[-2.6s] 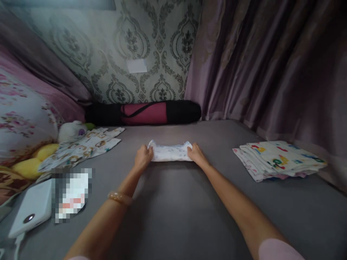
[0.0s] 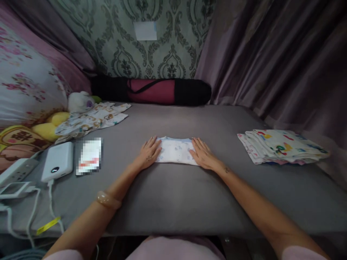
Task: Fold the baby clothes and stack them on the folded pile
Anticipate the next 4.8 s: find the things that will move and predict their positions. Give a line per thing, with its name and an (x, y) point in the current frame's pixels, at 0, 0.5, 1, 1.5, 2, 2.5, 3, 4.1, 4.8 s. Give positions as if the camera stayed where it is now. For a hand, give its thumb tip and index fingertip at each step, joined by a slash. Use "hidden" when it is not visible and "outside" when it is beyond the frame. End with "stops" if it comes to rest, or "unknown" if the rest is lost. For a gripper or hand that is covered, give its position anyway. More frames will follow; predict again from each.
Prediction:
left hand: (161, 148)/(161, 141) (157, 150)/(158, 141) (154, 149)/(156, 141) (147, 148)/(154, 143) (143, 146)/(148, 142) (167, 147)/(169, 141) (171, 145)/(171, 137) (163, 141)/(162, 139) (152, 155)/(162, 154)
right hand: (191, 150)/(192, 140) (187, 148)/(188, 139) (173, 150)/(173, 141) (163, 149)/(164, 139) (146, 148)/(150, 138) (175, 151)/(173, 140) (186, 148)/(185, 139) (195, 146)/(193, 144) (207, 158)/(194, 154)

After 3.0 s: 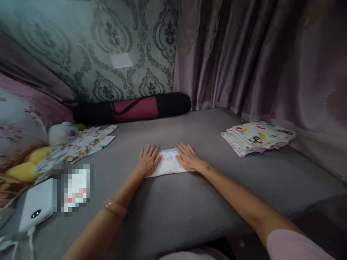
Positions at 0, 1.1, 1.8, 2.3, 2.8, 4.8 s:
left hand: (161, 157)/(160, 149) (152, 154)/(151, 153) (143, 171)/(153, 167) (157, 157)/(162, 151) (165, 154)/(163, 147) unknown
right hand: (175, 156)/(174, 147) (183, 153)/(182, 151) (197, 162)/(184, 160) (174, 153)/(168, 147) (167, 154)/(166, 146) (185, 152)/(187, 153)

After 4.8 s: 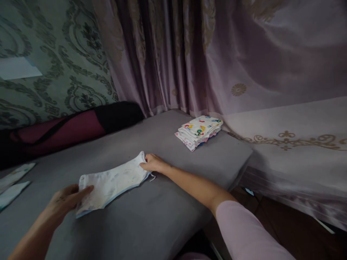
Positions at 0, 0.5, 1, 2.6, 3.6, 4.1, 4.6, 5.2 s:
white baby garment with blue trim: (113, 183) (162, 144) (200, 118) (195, 124) (192, 127) stops
lion-print long-sleeve baby shirt: (14, 181) (14, 181) (14, 181) (14, 181) (14, 181) (14, 181) (14, 181) outside
right hand: (139, 166)/(143, 165) (181, 137)/(182, 137) (215, 115)/(212, 113) (198, 117)/(200, 114) unknown

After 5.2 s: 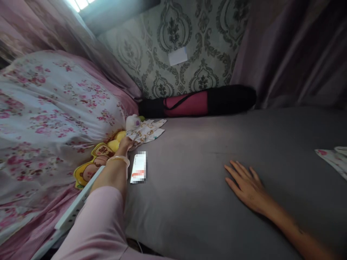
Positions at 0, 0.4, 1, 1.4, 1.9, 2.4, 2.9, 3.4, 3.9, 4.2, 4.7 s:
lion-print long-sleeve baby shirt: (146, 131) (146, 132) (196, 124) (212, 124) (213, 131) (229, 166) (227, 184) (235, 187) (235, 190) (235, 191) (222, 185)
left hand: (138, 140)/(133, 142) (142, 122)/(139, 124) (178, 78)/(173, 75) (217, 81)/(217, 66) (194, 98)/(198, 80) (194, 149)/(191, 146) (203, 171)/(198, 172) (236, 176)/(228, 189) (243, 187)/(235, 188) (244, 187)/(240, 188) (200, 174)/(199, 164)

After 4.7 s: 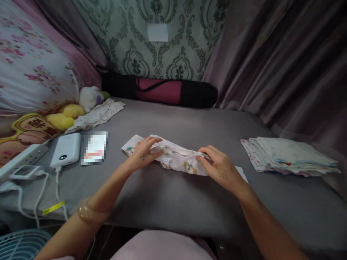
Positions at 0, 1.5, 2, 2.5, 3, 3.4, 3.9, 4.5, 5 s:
lion-print long-sleeve baby shirt: (179, 158) (198, 103) (192, 108) (193, 89) (189, 125) (180, 168) (179, 161) (178, 145) (177, 146)
left hand: (163, 151)/(164, 143) (172, 66)/(170, 70) (176, 66)/(173, 69) (169, 59)/(170, 60) (131, 63)/(138, 54) (157, 116)/(156, 120) (161, 128)/(159, 129) (164, 117)/(163, 120) (166, 118)/(163, 119)
right hand: (199, 157)/(197, 155) (225, 80)/(221, 86) (224, 78)/(222, 83) (229, 69)/(229, 67) (266, 93)/(259, 81) (208, 125)/(206, 127) (192, 132)/(193, 134) (190, 121)/(190, 122) (188, 121)/(188, 121)

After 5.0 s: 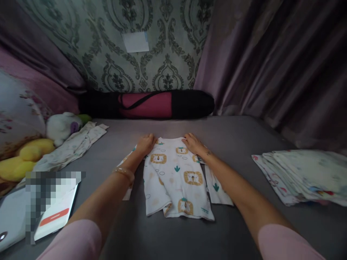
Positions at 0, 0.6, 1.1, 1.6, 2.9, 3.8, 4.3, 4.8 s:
left hand: (156, 139)/(153, 140) (153, 192)/(159, 183) (155, 209)/(156, 191) (154, 207)/(156, 190) (155, 209)/(159, 191) (130, 175)/(128, 177) (99, 167)/(108, 161) (97, 152)/(95, 150)
right hand: (183, 139)/(183, 138) (221, 178)/(226, 179) (247, 165)/(235, 159) (246, 156)/(238, 153) (197, 141)/(195, 136) (176, 144)/(178, 136) (171, 150)/(171, 142) (158, 140)/(157, 141)

